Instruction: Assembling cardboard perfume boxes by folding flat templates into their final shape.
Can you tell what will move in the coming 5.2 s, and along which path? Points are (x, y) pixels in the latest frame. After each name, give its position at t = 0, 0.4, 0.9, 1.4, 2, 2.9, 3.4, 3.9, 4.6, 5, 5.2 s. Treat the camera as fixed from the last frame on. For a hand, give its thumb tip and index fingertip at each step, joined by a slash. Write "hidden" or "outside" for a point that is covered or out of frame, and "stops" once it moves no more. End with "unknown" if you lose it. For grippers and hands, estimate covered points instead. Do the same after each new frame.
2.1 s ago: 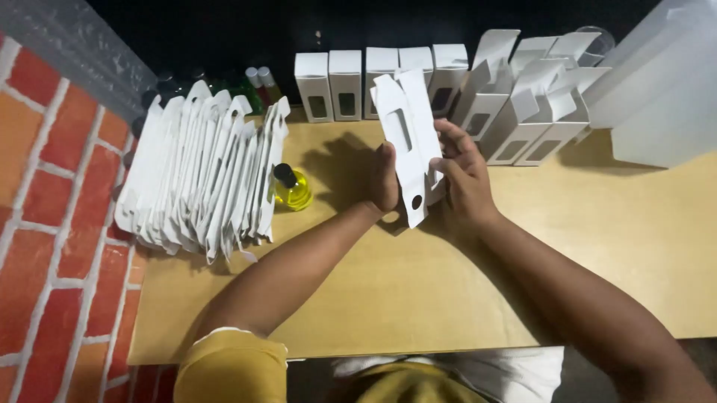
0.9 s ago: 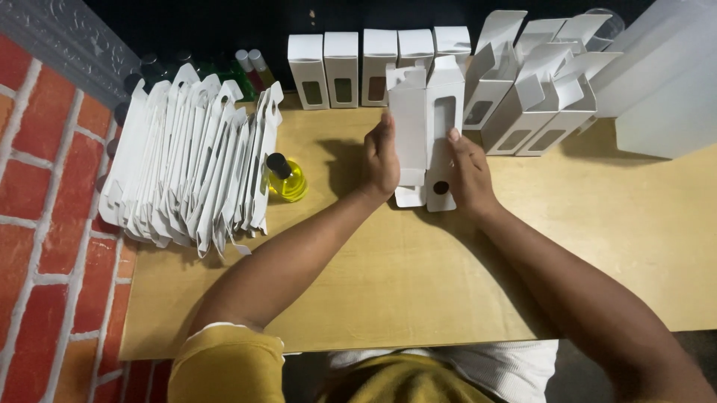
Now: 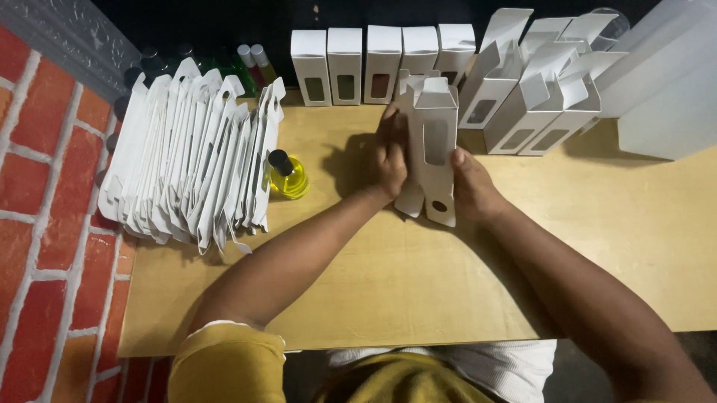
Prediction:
white cardboard perfume box with window: (431, 143) (460, 130) (477, 125) (457, 128) (462, 120) (452, 139) (458, 149) (460, 152) (447, 145) stops
left hand: (409, 120)/(408, 105) (456, 172)/(432, 98) (446, 182)/(437, 105) (433, 171)/(434, 102) (432, 123)/(411, 86) (435, 139)/(444, 109) (449, 165)/(441, 119) (448, 169)/(436, 124) (438, 164)/(440, 117) (432, 156)/(430, 109) (436, 165)/(440, 122)
right hand: (452, 153)/(410, 149) (505, 120)/(438, 125) (534, 105)/(447, 98) (451, 132)/(456, 126) (498, 125)/(476, 112) (461, 170)/(449, 110) (459, 178)/(511, 109) (505, 176)/(490, 139) (466, 163)/(481, 145) (463, 153)/(466, 158) (458, 160)/(460, 166)

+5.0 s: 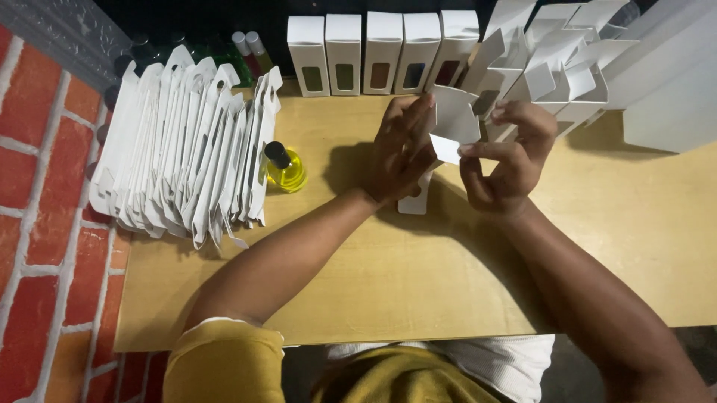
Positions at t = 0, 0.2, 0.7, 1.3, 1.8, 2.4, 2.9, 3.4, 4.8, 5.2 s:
white cardboard perfume box with window: (447, 137) (449, 141) (446, 143) (447, 138) (446, 140) (446, 139) (450, 149) (447, 147) (446, 166) (447, 164)
left hand: (435, 147)/(434, 98) (438, 157)/(443, 112) (432, 176)/(437, 114) (416, 143)/(435, 115) (406, 139)/(427, 101) (431, 159)/(436, 104) (449, 191)/(451, 94) (453, 180)/(447, 96) (444, 196)/(440, 127) (438, 190)/(440, 128)
right hand: (467, 144)/(470, 150) (462, 152)/(464, 157) (457, 159)/(475, 164) (457, 145)/(448, 156) (456, 141)/(456, 151) (453, 135)/(453, 146) (460, 138)/(489, 123) (453, 175)/(509, 116) (440, 206)/(462, 166) (447, 204)/(492, 156)

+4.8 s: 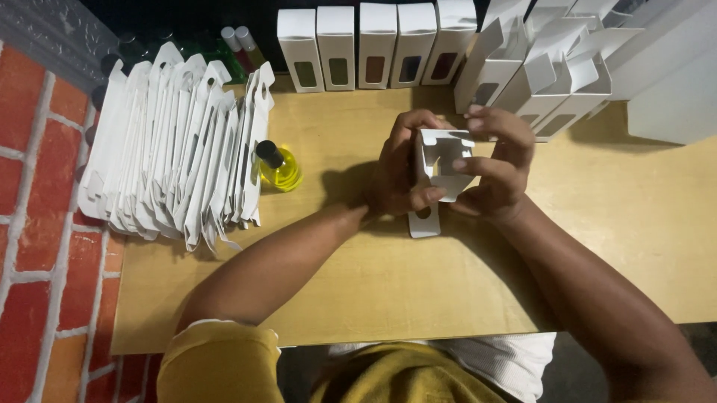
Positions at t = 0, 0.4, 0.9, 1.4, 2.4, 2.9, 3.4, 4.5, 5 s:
left hand: (441, 196)/(436, 124) (435, 190)/(436, 126) (439, 194)/(436, 126) (440, 185)/(427, 126) (432, 184)/(434, 139) (436, 188)/(435, 141) (440, 192)/(440, 142) (444, 189)/(439, 136) (447, 190)/(441, 141)
right hand: (436, 207)/(459, 165) (443, 205)/(490, 155) (437, 202)/(470, 165) (436, 188)/(474, 165) (439, 189)/(478, 159) (432, 181)/(477, 162) (440, 193)/(478, 154) (445, 190)/(468, 151) (437, 187)/(467, 154)

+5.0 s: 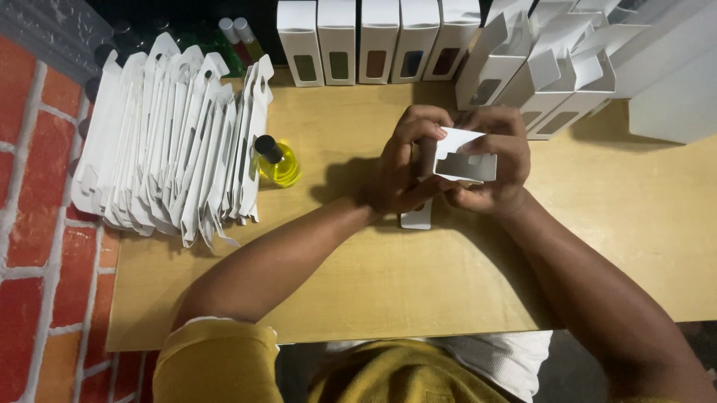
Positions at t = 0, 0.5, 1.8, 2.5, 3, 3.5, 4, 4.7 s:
left hand: (450, 187)/(446, 136) (450, 179)/(435, 140) (454, 191)/(447, 162) (465, 193)/(461, 172) (461, 199)/(456, 173) (463, 200)/(458, 168) (446, 183)/(457, 166) (448, 187)/(457, 162)
right hand: (440, 183)/(471, 150) (444, 176)/(469, 136) (438, 179)/(466, 148) (433, 200)/(463, 159) (439, 208)/(469, 170) (434, 192)/(472, 162) (497, 168)/(496, 160) (481, 158)/(480, 128)

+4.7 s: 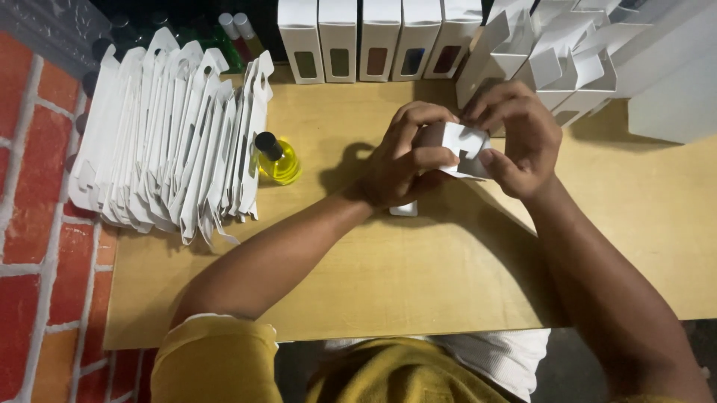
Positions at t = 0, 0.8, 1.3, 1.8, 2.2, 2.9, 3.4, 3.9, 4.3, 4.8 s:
white cardboard perfume box with window: (456, 151) (457, 148) (433, 126) (434, 125) (432, 123) (428, 123) (431, 124) (436, 132) stops
left hand: (449, 185)/(458, 160) (453, 171)/(452, 152) (424, 148)/(424, 129) (432, 149)/(427, 133) (431, 145)/(425, 133) (427, 137)/(424, 126) (424, 140)/(414, 110) (431, 157)/(421, 117) stops
right hand: (482, 155)/(481, 126) (460, 160)/(460, 108) (434, 134)/(420, 87) (439, 134)/(431, 88) (437, 116)/(434, 90) (432, 123)/(431, 92) (470, 118)/(445, 91) (448, 132)/(430, 99) (450, 127)/(429, 92) (458, 145)/(426, 97)

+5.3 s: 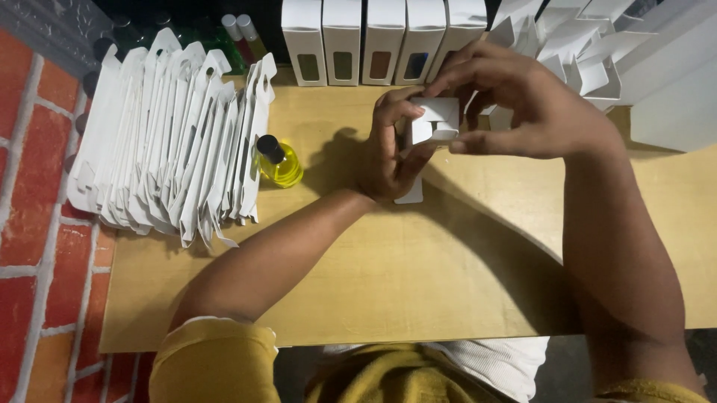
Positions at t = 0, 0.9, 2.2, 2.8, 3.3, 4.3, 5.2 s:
white cardboard perfume box with window: (431, 125) (426, 124) (442, 133) (436, 125) (427, 121) (423, 111) (436, 118)
left hand: (426, 144)/(418, 112) (427, 145)/(417, 111) (436, 159)/(434, 138) (432, 149)/(427, 108) (416, 139)/(420, 113) (415, 130)/(401, 87) (465, 163)/(415, 76)
right hand: (456, 148)/(431, 94) (442, 137)/(441, 117) (455, 160)/(427, 97) (452, 158)/(421, 90) (439, 145)/(406, 94) (434, 134)/(413, 70) (464, 50)/(434, 65)

